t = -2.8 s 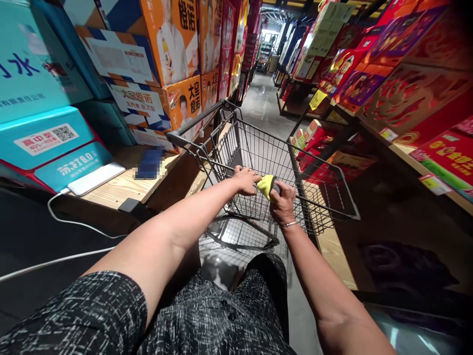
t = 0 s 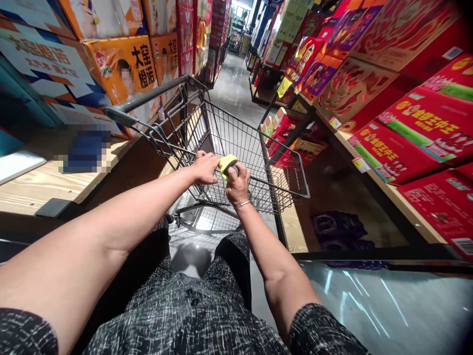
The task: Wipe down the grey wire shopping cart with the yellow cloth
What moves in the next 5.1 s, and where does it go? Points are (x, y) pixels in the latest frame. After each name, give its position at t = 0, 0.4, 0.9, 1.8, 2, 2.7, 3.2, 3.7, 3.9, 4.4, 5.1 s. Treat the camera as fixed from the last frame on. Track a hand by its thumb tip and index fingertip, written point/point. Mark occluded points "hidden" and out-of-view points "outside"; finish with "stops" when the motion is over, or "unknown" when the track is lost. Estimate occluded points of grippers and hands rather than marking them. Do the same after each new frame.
grey wire shopping cart: (225, 158) (225, 157) (230, 156) (235, 156) (242, 157) (246, 161) (247, 157) (244, 164) (244, 164) (244, 164) (238, 173)
yellow cloth with grey backing: (228, 165) (247, 209) (294, 189) (286, 192) (282, 190) (239, 214) (237, 200) (267, 221) (232, 221) (215, 234) (262, 225)
left hand: (217, 179)/(223, 167) (218, 177)/(225, 169) (219, 173)/(222, 169) (226, 170)/(235, 151) (235, 178)/(246, 159) (242, 182)/(252, 174) (243, 183)/(242, 176) (233, 190)/(232, 180) (230, 189)/(230, 180) (227, 188)/(226, 181) (227, 227)/(213, 218)
right hand: (230, 181)/(224, 172) (252, 212)/(247, 211) (295, 203)/(293, 189) (285, 196)/(288, 190) (280, 196)/(283, 188) (238, 219)/(234, 217) (241, 213)/(231, 202) (268, 238)/(261, 224) (235, 232)/(227, 225) (210, 245)/(204, 241) (266, 235)/(259, 232)

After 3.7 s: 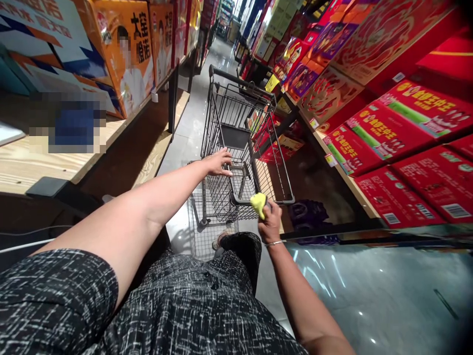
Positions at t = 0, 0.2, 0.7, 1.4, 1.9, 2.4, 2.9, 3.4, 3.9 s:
yellow cloth with grey backing: (260, 204) (230, 205) (211, 218) (257, 206) (231, 196) (201, 218) (198, 210) (236, 194) (215, 218)
left hand: (232, 176)/(229, 168) (229, 176)/(227, 168) (226, 174)/(224, 168) (228, 209)/(214, 201) (216, 194)/(216, 191) (206, 182)/(205, 182) (207, 178)/(202, 182) (204, 173)/(205, 173) (210, 188)/(213, 179)
right hand: (261, 218)/(255, 207) (233, 214)/(225, 208) (207, 227)/(200, 224) (260, 215)/(255, 212) (232, 206)/(227, 201) (199, 223)/(194, 222) (197, 217)/(192, 214) (236, 202)/(231, 197) (215, 222)/(211, 220)

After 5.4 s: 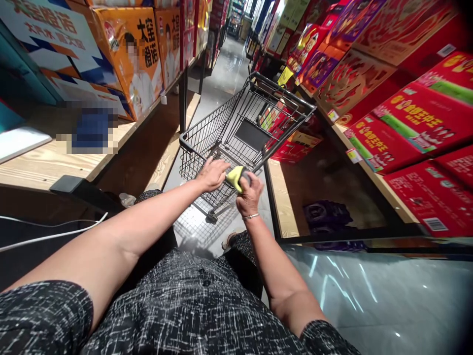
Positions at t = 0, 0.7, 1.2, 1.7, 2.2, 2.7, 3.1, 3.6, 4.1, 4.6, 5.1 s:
grey wire shopping cart: (238, 143) (236, 143) (233, 138) (233, 139) (235, 137) (236, 140) (236, 141) (244, 149) (250, 154) stops
yellow cloth with grey backing: (237, 178) (257, 157) (242, 172) (227, 187) (226, 193) (252, 155) (250, 157) (227, 163) (255, 165) (200, 174) (201, 193)
left hand: (222, 174)/(228, 166) (219, 180)/(217, 178) (208, 162)/(206, 175) (212, 166)/(205, 175) (218, 181)/(207, 175) (224, 182)/(210, 177) (217, 182)/(206, 177) (200, 169)/(201, 176) (195, 153)/(194, 171) (193, 150)/(194, 170) (192, 148)/(194, 168)
right hand: (241, 192)/(234, 180) (257, 167)/(254, 158) unknown

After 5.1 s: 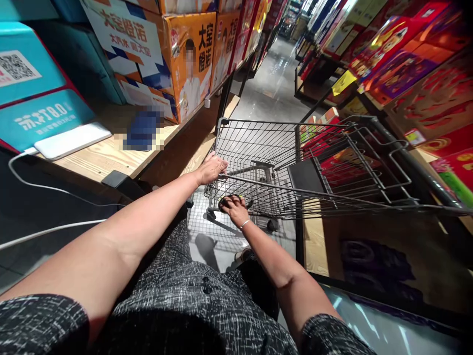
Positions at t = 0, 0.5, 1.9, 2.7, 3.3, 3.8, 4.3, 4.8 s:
yellow cloth with grey backing: (226, 202) (230, 199) (234, 169) (254, 180) (254, 188) (255, 193) (261, 201) (254, 208)
left hand: (228, 159)/(225, 178) (242, 175)/(238, 179) (213, 171)/(224, 169) (232, 182)/(247, 171) (236, 170)/(238, 169) (234, 154)/(228, 165) (234, 155)/(228, 162) (264, 174)/(261, 174)
right hand: (227, 210)/(221, 207) (229, 206)/(223, 204) (240, 178)/(231, 168) (260, 191)/(252, 184) unknown

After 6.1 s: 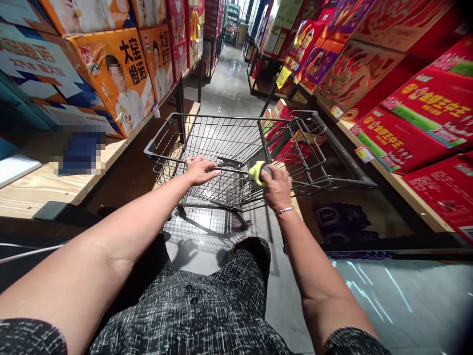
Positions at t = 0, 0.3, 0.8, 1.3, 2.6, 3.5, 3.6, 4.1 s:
grey wire shopping cart: (244, 165) (243, 163) (245, 163) (244, 162) (237, 159) (231, 164) (230, 164) (231, 168)
yellow cloth with grey backing: (260, 173) (314, 182) (240, 205) hidden (263, 172) (257, 200) (269, 210) (319, 226)
left hand: (220, 171)/(216, 172) (221, 171)/(216, 172) (219, 171)/(216, 170) (220, 171)/(215, 170) (205, 152)/(204, 152) (249, 193)/(257, 189) (248, 192)/(254, 188) (251, 190)/(246, 190)
right hand: (268, 181)/(260, 170) (309, 193)/(307, 183) (247, 210)/(240, 206) unknown

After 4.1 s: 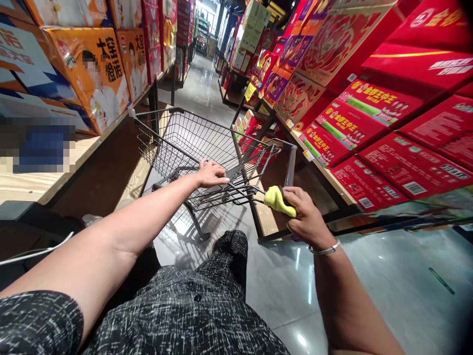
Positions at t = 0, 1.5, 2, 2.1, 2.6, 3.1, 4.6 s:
grey wire shopping cart: (213, 165) (206, 161) (203, 166) (204, 166) (206, 166) (206, 165) (199, 162)
yellow cloth with grey backing: (280, 201) (279, 163) (251, 187) (243, 185) (246, 229) (281, 186) (205, 182)
left hand: (231, 182)/(226, 183) (218, 184)/(214, 195) (220, 186)/(216, 195) (218, 179)/(217, 193) (213, 174)/(217, 188) (217, 176)/(215, 187) (173, 176)/(171, 175)
right hand: (284, 210)/(275, 199) (274, 166)/(276, 164) (247, 192)/(246, 189) (239, 190)/(233, 186) (251, 233)/(242, 238) (280, 190)/(275, 180) (211, 192)/(203, 182)

